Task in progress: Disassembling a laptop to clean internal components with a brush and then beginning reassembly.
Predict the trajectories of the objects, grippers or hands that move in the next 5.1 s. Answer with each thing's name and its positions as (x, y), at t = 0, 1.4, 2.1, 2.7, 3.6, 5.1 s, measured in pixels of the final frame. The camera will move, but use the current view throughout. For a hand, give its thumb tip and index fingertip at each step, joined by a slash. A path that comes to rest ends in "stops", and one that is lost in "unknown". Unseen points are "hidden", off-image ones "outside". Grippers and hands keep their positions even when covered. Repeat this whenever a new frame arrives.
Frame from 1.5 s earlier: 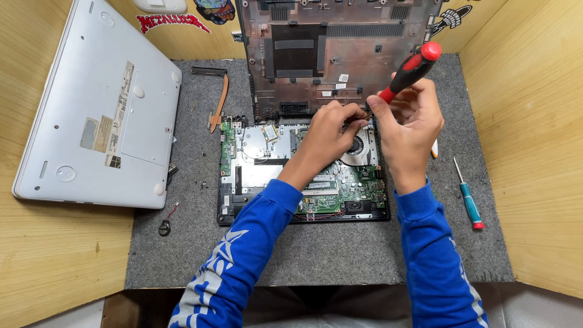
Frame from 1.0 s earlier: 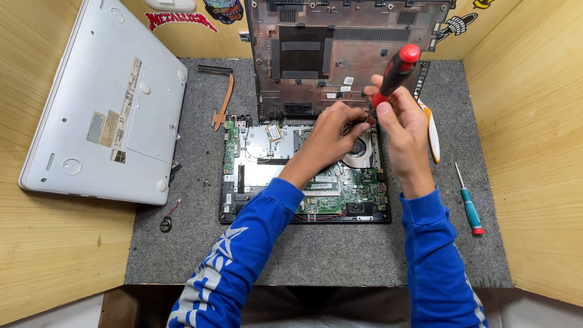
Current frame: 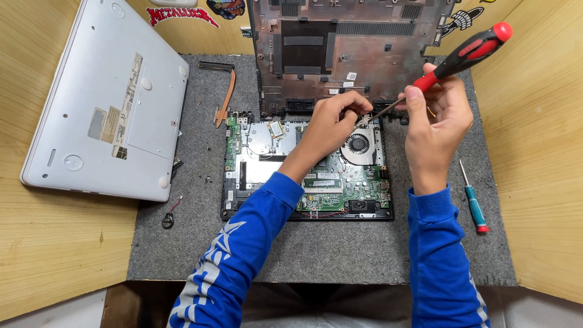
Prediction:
large red and black screwdriver: (444, 70) (451, 73) (434, 75) (415, 72) (411, 70) (422, 91)
left hand: (356, 108)/(371, 109) (192, 182)/(208, 162) (198, 174)/(209, 159) (250, 148)/(252, 137) (383, 112)/(385, 108) (385, 121)/(381, 119)
right hand: (412, 85)/(425, 68) (419, 88)/(430, 79) (406, 91)/(418, 78) (396, 94)/(398, 83) (391, 87)/(397, 68) (387, 92)/(425, 61)

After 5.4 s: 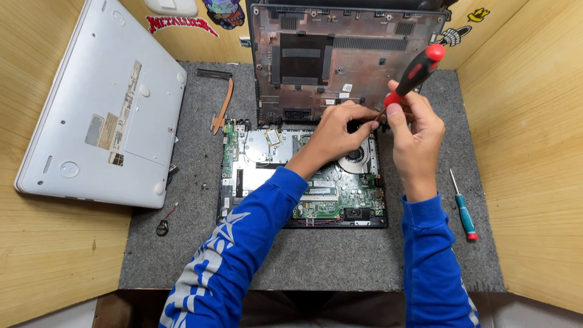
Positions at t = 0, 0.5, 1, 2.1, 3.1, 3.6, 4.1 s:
large red and black screwdriver: (406, 84) (416, 88) (432, 89) (423, 90) (457, 94) (452, 101) (430, 102)
left hand: (378, 123)/(378, 122) (380, 126)/(379, 124) (371, 112)/(382, 106) (367, 131)/(378, 128) (372, 134)/(383, 127) (264, 115)/(284, 102) (199, 174)/(199, 160)
right hand: (389, 104)/(392, 85) (385, 106)/(409, 76) (404, 101)/(417, 77) (397, 103)/(410, 79) (416, 99)/(450, 77) (419, 97)/(451, 81) (394, 103)/(425, 82)

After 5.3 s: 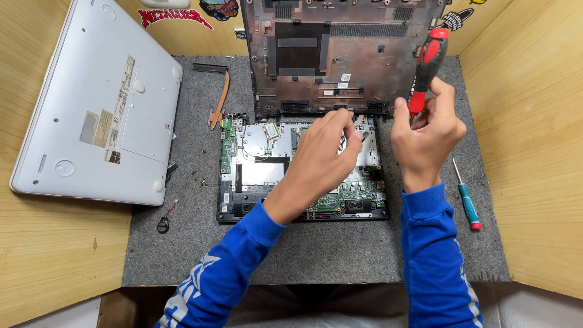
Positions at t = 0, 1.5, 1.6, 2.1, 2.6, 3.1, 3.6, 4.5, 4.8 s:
large red and black screwdriver: (422, 82) (382, 137) stops
laptop cooling fan: (347, 141) (308, 148) (309, 149) (341, 142) (332, 114) (325, 115) (315, 109) (323, 113) (325, 113)
orange and white toothbrush: hidden (418, 100) (426, 99) (402, 109) (351, 137) (355, 131) (347, 138) (362, 137) (392, 114)
left hand: (356, 137)/(350, 143) (295, 111)/(301, 114) (283, 110)/(302, 117) (347, 146)/(349, 119) (297, 96)/(330, 82) (300, 100)/(328, 89) (291, 99)/(317, 87) (298, 100)/(324, 84) (336, 127)/(325, 84)
right hand: (404, 101)/(421, 81) (424, 110)/(416, 118) (433, 109)/(424, 115) (401, 114)/(401, 128) (353, 140)/(371, 144) (354, 131)/(367, 134) (344, 141)/(358, 148) (364, 138)/(369, 131) (396, 113)/(388, 116)

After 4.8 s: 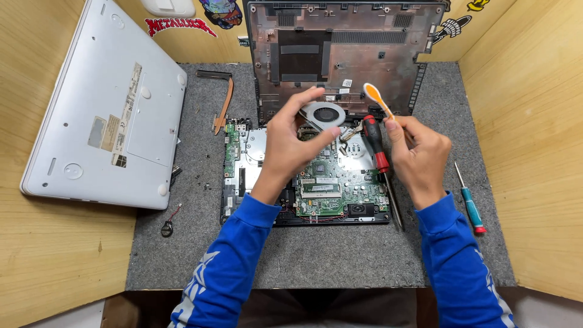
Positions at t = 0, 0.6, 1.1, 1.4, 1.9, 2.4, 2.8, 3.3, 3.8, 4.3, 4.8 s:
laptop cooling fan: (325, 115) (350, 122) (334, 114) (330, 111) (350, 124) (334, 112) (323, 104) (341, 114) (334, 112) (338, 115) (342, 115)
orange and white toothbrush: (391, 117) (367, 140) (360, 136) (374, 131) (364, 135) (372, 127) (387, 123) (369, 135) (421, 111) (391, 125) (461, 110)
left hand: (336, 129)/(326, 87) (349, 142)/(335, 89) (335, 140)/(323, 92) (328, 136)/(321, 89) (339, 145)/(340, 106) (322, 128)/(325, 108) (310, 121)/(313, 98) (323, 130)/(330, 107) (319, 124)/(320, 103) (323, 128)/(326, 108) (321, 125)/(327, 107)
right hand: (395, 115)/(388, 119) (371, 136)/(373, 110) (367, 135)/(370, 143) (382, 129)/(383, 142) (371, 131)/(382, 137) (378, 129)/(389, 137) (396, 119)/(399, 134) (373, 132)/(380, 136) (425, 111)/(427, 122) (393, 125)/(405, 132) (461, 120)/(472, 111)

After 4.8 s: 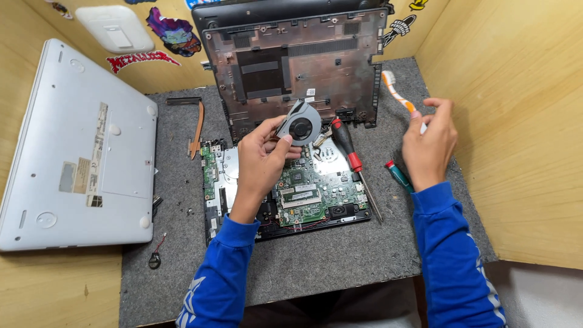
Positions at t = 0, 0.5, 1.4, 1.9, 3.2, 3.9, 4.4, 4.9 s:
large red and black screwdriver: (351, 152) (351, 152) (351, 152) (351, 152) (372, 106) (341, 110) (331, 120) (327, 114)
laptop cooling fan: (301, 127) (328, 142) (392, 102) (394, 101) hidden (402, 116) stops
orange and white toothbrush: (409, 106) (402, 116) (387, 140) stops
left hand: (287, 137)/(290, 119) (314, 141)/(319, 132) (285, 137)/(285, 133) (289, 139)/(290, 137) (281, 149)/(286, 138) (288, 162)/(312, 154) (299, 150)/(312, 142) (314, 153)/(320, 139)
right hand: (419, 112)/(426, 102) (378, 128)/(379, 119) (390, 128)/(388, 110) (385, 125)/(388, 107) (367, 103)/(380, 88) (327, 113)/(349, 100) (318, 126)/(344, 110) (316, 121)/(321, 102)

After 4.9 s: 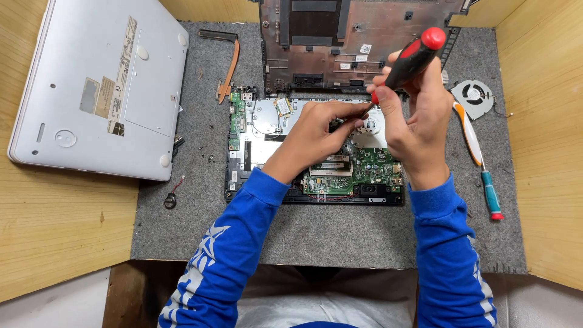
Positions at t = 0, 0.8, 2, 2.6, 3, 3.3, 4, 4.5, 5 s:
large red and black screwdriver: (397, 77) (389, 70) (409, 68) (406, 58) (354, 43) (377, 47) (385, 43) (392, 53) (394, 51)
left hand: (361, 122)/(371, 107) (371, 120)/(359, 109) (301, 99)/(318, 94) (322, 99)/(334, 90) (351, 91)/(359, 81) (356, 93)/(361, 84) (362, 90)/(369, 81) (365, 93)/(347, 99) (372, 93)/(353, 93)
right hand: (379, 83)/(392, 60) (367, 89)/(376, 72) (385, 75)/(403, 54) (383, 70)/(393, 52) (352, 70)/(341, 49) (353, 63)/(356, 52) (373, 61)/(365, 35) (360, 66)/(373, 28) (367, 62)/(362, 38)

